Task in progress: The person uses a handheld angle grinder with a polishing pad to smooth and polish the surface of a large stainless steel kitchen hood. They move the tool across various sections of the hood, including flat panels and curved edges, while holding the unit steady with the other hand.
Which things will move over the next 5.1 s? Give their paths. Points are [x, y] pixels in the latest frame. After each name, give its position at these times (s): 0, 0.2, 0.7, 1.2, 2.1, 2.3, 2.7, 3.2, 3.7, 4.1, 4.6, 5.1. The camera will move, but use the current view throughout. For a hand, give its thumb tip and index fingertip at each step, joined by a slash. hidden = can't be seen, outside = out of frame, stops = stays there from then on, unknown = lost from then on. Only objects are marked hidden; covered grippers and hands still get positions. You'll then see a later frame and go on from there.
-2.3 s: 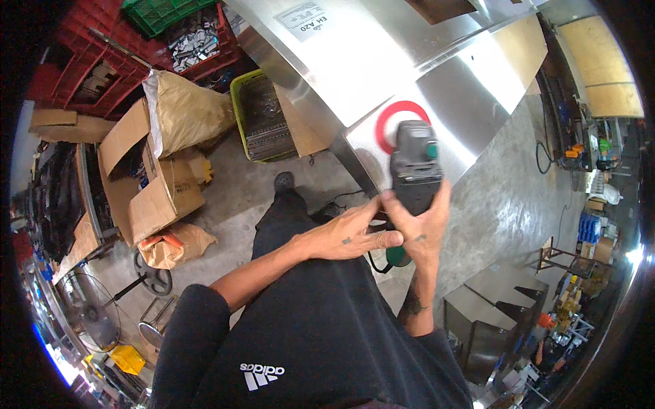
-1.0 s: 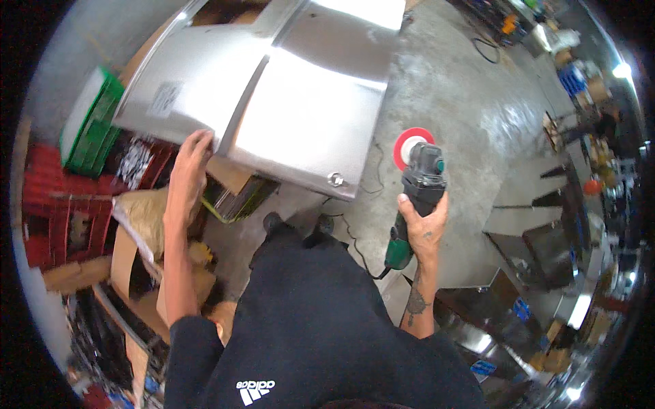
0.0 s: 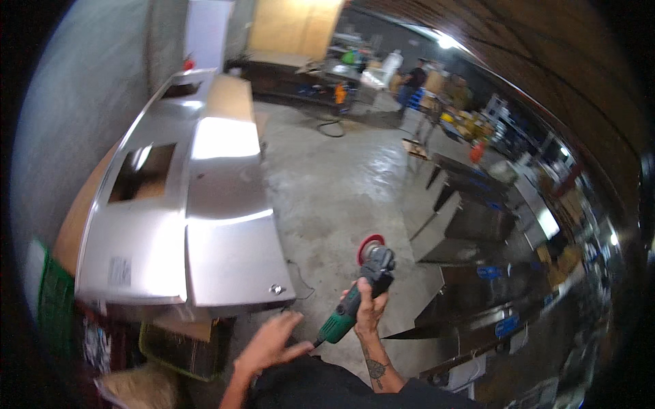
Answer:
green and black corded angle grinder with red pad: [360, 289] [370, 300] [358, 284] [362, 279] [372, 245] [376, 228] [354, 180] [324, 136] [302, 102] [298, 100] [289, 95] [287, 93]
left hand: [308, 343]/[300, 315] [204, 299]/[192, 291] [147, 290]/[137, 308] [110, 283]/[103, 290] [245, 281]/[243, 283] [229, 261]/[226, 268] [247, 241]/[245, 248] [289, 157]/[287, 165] [305, 109]/[297, 113] [236, 101]/[233, 101] [230, 108]/[226, 107] [233, 106]/[230, 111]
right hand: [363, 280]/[361, 280] [377, 282]/[374, 284] [363, 267]/[363, 267] [367, 263]/[365, 264] [386, 231]/[371, 234] [388, 215]/[375, 219] [362, 167]/[354, 174] [330, 125]/[324, 132] [304, 95]/[300, 101] [300, 93]/[296, 99] [292, 87]/[289, 93] [288, 85]/[286, 91]

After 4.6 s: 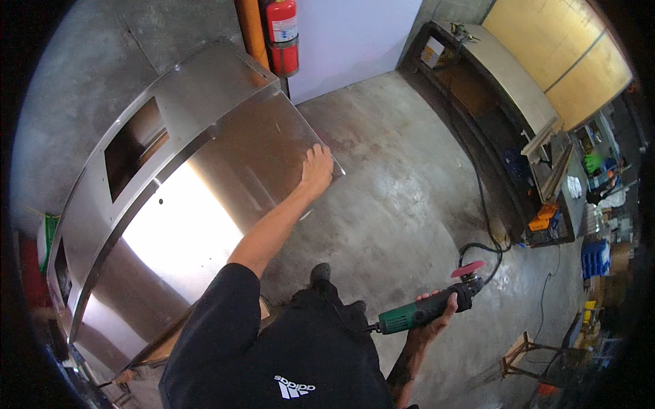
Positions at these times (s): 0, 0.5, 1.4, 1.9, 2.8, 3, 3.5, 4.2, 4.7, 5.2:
green and black corded angle grinder with red pad: [432, 307] [432, 299] [444, 255] [449, 259] [415, 256] [411, 260] [388, 275] [372, 279] stops
steel eye bolt: hidden hidden hidden [332, 244] [348, 257] stops
left hand: [329, 165]/[323, 155] [336, 168]/[327, 170] [360, 214]/[355, 218] [340, 243]/[328, 243] [400, 318]/[394, 284] [393, 322]/[388, 289] [251, 154]/[235, 120] [233, 155]/[224, 119] stops
right hand: [458, 296]/[445, 290] [457, 285]/[443, 281] [460, 231]/[441, 235] [464, 233]/[446, 236] [418, 243]/[415, 240] [412, 247]/[412, 245] [380, 271]/[388, 263] [364, 275]/[372, 266] stops

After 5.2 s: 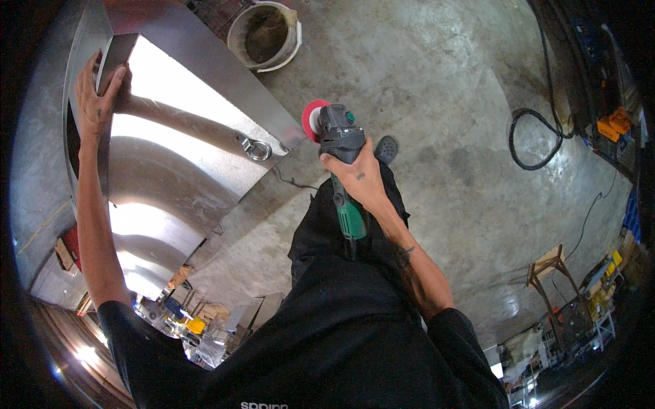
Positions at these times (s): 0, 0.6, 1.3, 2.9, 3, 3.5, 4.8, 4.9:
right hand: [323, 156]/[351, 139] [320, 166]/[351, 147] [313, 175]/[347, 152] [319, 164]/[353, 148] [318, 166]/[353, 148] [310, 175]/[349, 153] [321, 153]/[351, 142] [322, 151]/[352, 143]

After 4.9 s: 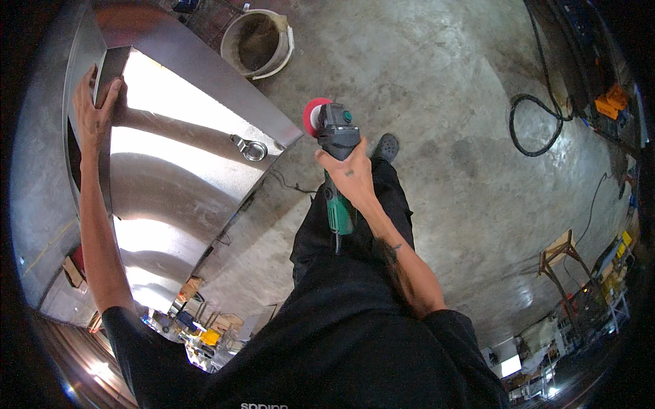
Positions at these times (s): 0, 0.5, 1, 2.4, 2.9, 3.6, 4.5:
green and black corded angle grinder with red pad: [338, 155] [335, 155] [333, 168] [402, 289] [104, 214] [80, 218] [88, 208]
left hand: [114, 83]/[94, 66] [115, 84]/[93, 65] [117, 80]/[95, 65] [348, 301]/[360, 262] [165, 267]/[155, 221] [97, 215]/[102, 219] [104, 208]/[107, 216]
right hand: [319, 151]/[349, 141] [316, 153]/[346, 142] [308, 172]/[349, 149] [417, 281]/[402, 242] [115, 251]/[129, 205] [182, 190]/[196, 167] [212, 174]/[227, 150]

